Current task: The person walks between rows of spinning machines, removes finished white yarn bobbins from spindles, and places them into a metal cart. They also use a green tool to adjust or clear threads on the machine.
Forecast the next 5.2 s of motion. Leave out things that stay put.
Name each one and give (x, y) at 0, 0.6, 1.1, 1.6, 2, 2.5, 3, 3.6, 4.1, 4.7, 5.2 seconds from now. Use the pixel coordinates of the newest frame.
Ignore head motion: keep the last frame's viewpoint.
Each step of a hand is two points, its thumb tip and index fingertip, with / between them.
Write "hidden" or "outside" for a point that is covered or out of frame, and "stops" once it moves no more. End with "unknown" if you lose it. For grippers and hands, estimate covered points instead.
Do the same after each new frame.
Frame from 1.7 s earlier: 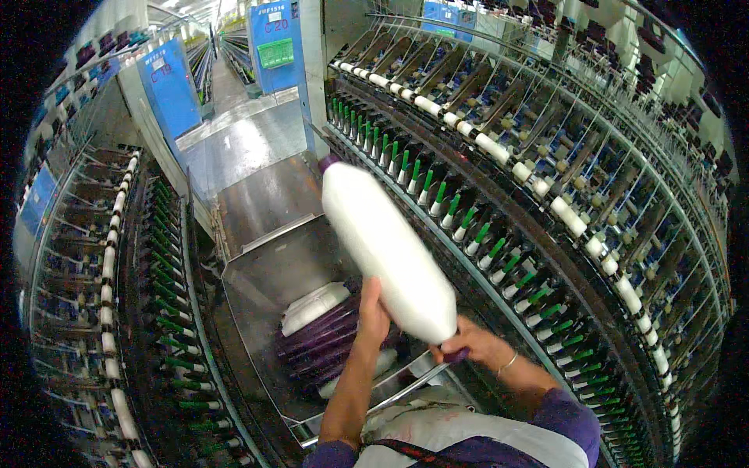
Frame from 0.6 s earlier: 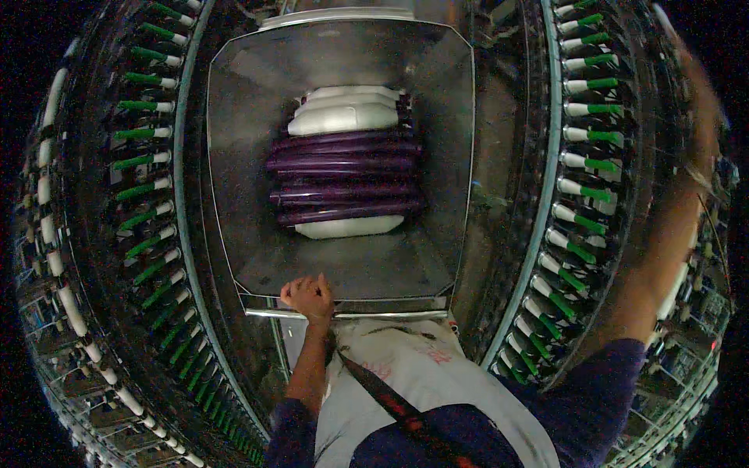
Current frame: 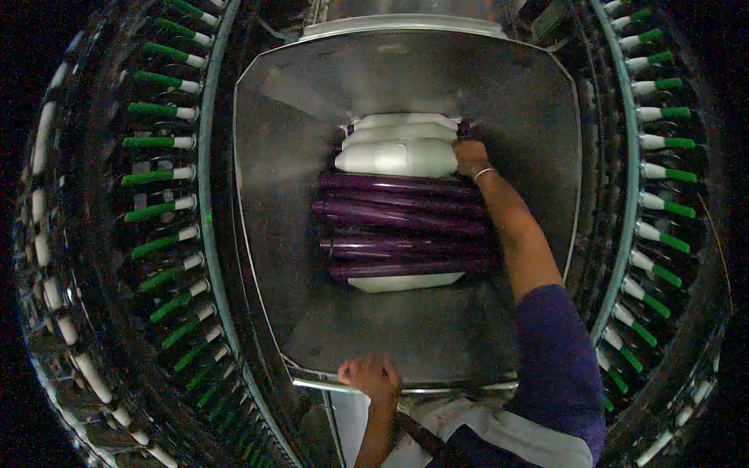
metal cart: (404, 211) (417, 297) (417, 297) (424, 282) (415, 289) (400, 217) (408, 296) (412, 305) (412, 305) (421, 319) (393, 403)
white yarn bobbin: (396, 157) (423, 358) (627, 428) hidden hidden hidden hidden hidden hidden hidden hidden
white yarn bobbin: (398, 133) (398, 133) (398, 133) (398, 133) (398, 133) (410, 191) (459, 185) (559, 324) (638, 443) hidden outside
white yarn bobbin: (404, 282) (404, 282) (404, 282) (404, 282) (404, 282) (404, 282) (404, 282) hidden hidden hidden (402, 332)
left hand: (384, 354)/(381, 357) (418, 389)/(444, 359) outside/(596, 433) (412, 379)/(427, 341) (408, 371)/(401, 348) (387, 376)/(383, 367) (396, 365)/(392, 356) outside (507, 464)/(541, 462) (395, 334)/(401, 327) (388, 413)/(394, 405)
right hand: (453, 157)/(456, 148) (494, 441)/(513, 421) (531, 463)/(552, 447) unknown

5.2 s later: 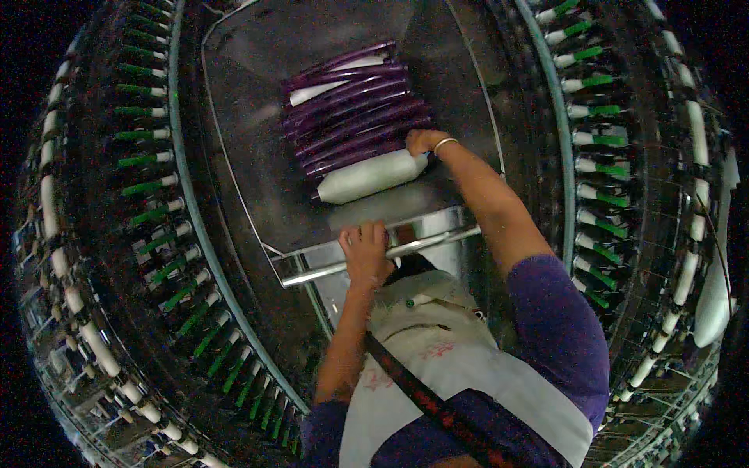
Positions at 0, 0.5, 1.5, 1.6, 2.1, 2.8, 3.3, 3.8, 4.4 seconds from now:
metal cart: (351, 129) (342, 170) (388, 249) (388, 249) (388, 249) (391, 255) (412, 339) (396, 325) (405, 360)
white yarn bobbin: (372, 175) (369, 205) (544, 442) (543, 443) (628, 417) (641, 407) (627, 429) stops
white yarn bobbin: hidden hidden hidden hidden hidden hidden (402, 298) (398, 295) (394, 321)
left hand: (381, 255)/(380, 228) (390, 297)/(388, 279) (512, 455)/(534, 405) (513, 453)/(537, 403) (435, 267)/(418, 232) (381, 274)/(383, 260) (411, 371)/(409, 361) (419, 402)/(418, 398) (415, 400)/(412, 394)
right hand: (415, 151)/(411, 147) (424, 198)/(426, 190) (491, 417)/(521, 401) (491, 423)/(519, 404) (591, 425)/(602, 430) (616, 423)/(627, 431) (432, 273)/(432, 267) (438, 275)/(438, 266) (430, 326)/(431, 317)

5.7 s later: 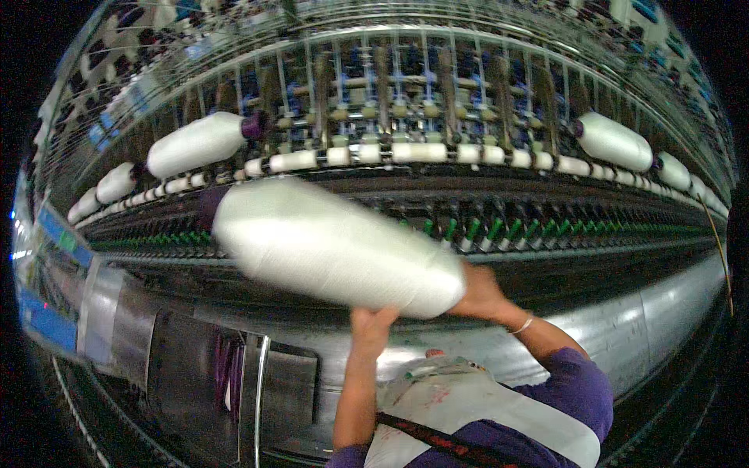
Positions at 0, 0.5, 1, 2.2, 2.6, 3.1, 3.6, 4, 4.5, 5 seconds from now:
metal cart: (211, 380) (211, 380) (211, 380) (247, 396) (271, 416) (252, 413) (244, 409) stops
white yarn bobbin: (339, 248) (442, 110) (625, 145) stops
white yarn bobbin: hidden hidden hidden (277, 395) (306, 391) (274, 418) outside outside hidden hidden
left hand: (394, 316)/(375, 278) (411, 355)/(412, 352) (382, 422)/(383, 401) (338, 416)/(316, 415) (358, 386)/(345, 388) (320, 397)/(306, 402) outside/(280, 452) outside outside unknown
right hand: (434, 300)/(448, 265) (516, 130)/(514, 102) unknown

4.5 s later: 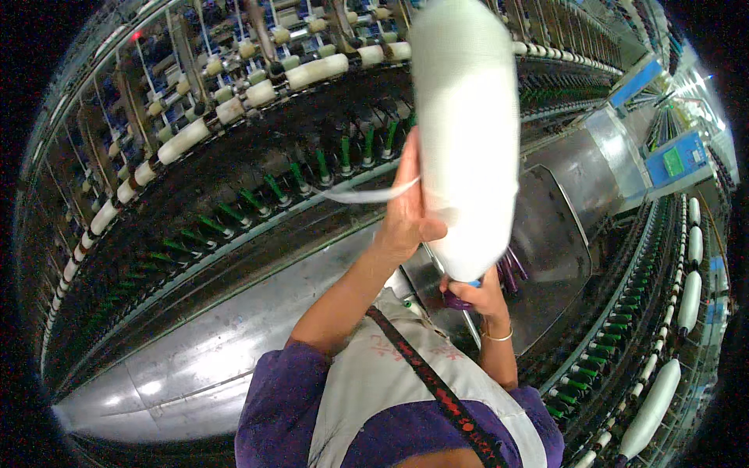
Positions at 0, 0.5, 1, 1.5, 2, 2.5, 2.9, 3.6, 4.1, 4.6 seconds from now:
metal cart: (515, 257) (515, 257) (515, 257) (519, 258) (523, 254) (520, 245) (526, 243) (572, 196) stops
white yarn bobbin: (466, 140) (252, 143) (199, 49) (178, 20) stops
white yarn bobbin: hidden (474, 255) (474, 255) (474, 255) (474, 255) (471, 254) (477, 252) (589, 225) (547, 126) outside
left hand: (428, 220)/(415, 134) (224, 227)/(277, 122) (224, 78)/(192, 20) (404, 227)/(419, 180) (441, 293)/(476, 279) (459, 301)/(468, 295) (449, 294)/(470, 283) (544, 269)/(549, 268) (554, 168)/(527, 136) (477, 26)/outside
right hand: (451, 284)/(455, 246) (364, 289)/(337, 246) (287, 20)/(277, 2) (454, 301)/(483, 293) (503, 294)/(503, 299) (494, 281)/(498, 280) (483, 287)/(486, 287) (573, 324)/(549, 289) (531, 248)/(540, 225) (512, 17)/(512, 4)

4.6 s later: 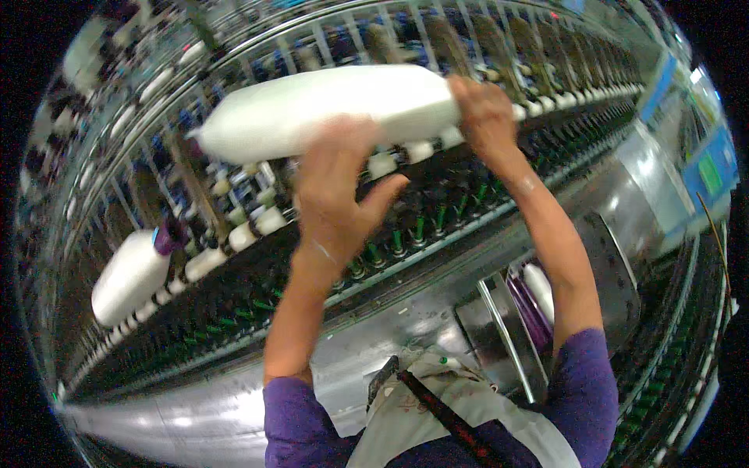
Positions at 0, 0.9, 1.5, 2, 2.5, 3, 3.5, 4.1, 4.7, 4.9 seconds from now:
metal cart: (562, 298) (581, 295) (582, 278) (611, 264) (618, 258) (625, 258) (625, 258) (624, 263) (612, 257) (602, 258)
white yarn bobbin: (328, 113) (499, 124) (499, 124) (499, 124) (499, 124) (499, 124) (499, 124) hidden hidden hidden
white yarn bobbin: (521, 303) (521, 303) (546, 282) (559, 274) (623, 273) (549, 156) (497, 85) (491, 84) stops
white yarn bobbin: hidden hidden hidden hidden hidden hidden (580, 274) (580, 274) (574, 274) (565, 278)
left hand: (394, 178)/(375, 123) (494, 342)/(527, 324) (528, 334)/(532, 329) (555, 307)/(568, 298) (585, 289)/(600, 263) (599, 202)/(584, 186) (551, 106)/(561, 59) (571, 292)/(596, 275) (582, 307)/(590, 301) (581, 311)/(588, 302)
right hand: (458, 103)/(452, 84) (514, 368)/(541, 348) (568, 303)/(576, 300) (565, 298)/(564, 298) (631, 323)/(625, 318) (614, 236)/(612, 204) (581, 116)/(595, 95) (596, 329)/(612, 309) (586, 298)/(584, 302) (580, 301)/(580, 304)

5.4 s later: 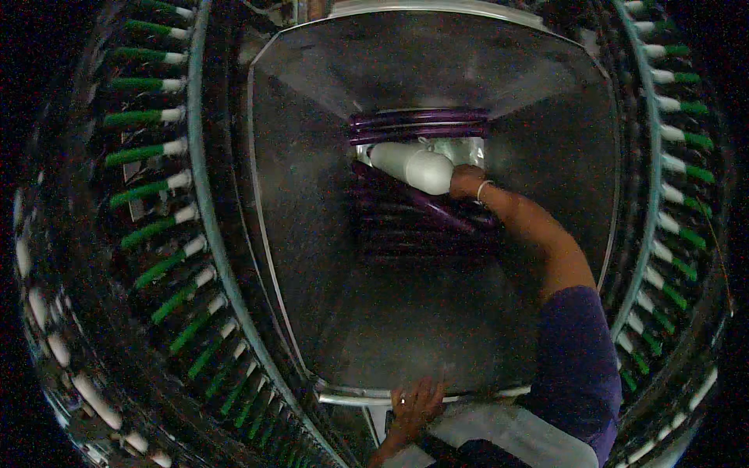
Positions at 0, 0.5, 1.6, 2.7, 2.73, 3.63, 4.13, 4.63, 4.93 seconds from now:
metal cart: (431, 205) (416, 256) (416, 256) (419, 232) (416, 227) (441, 296) (443, 328) (458, 238) (461, 105)
white yarn bobbin: (412, 166) (413, 417) (288, 396) (288, 431) (289, 433) (320, 448) (328, 445) (313, 423) (321, 399)
left hand: (441, 398)/(440, 378) (419, 430)/(430, 376) (298, 464)/(292, 424) (301, 463)/(315, 442) (303, 463)/(318, 443) outside/(343, 458) outside/(348, 451) (323, 463)/(340, 439) (325, 446)/(345, 405)
right hand: (452, 196)/(453, 186) (508, 441)/(478, 435) (434, 410)/(441, 389) (443, 334)/(451, 328) (448, 325)/(456, 320) (435, 369)/(449, 360) (423, 405)/(428, 402) (443, 322)/(445, 315) (467, 235)/(472, 224)

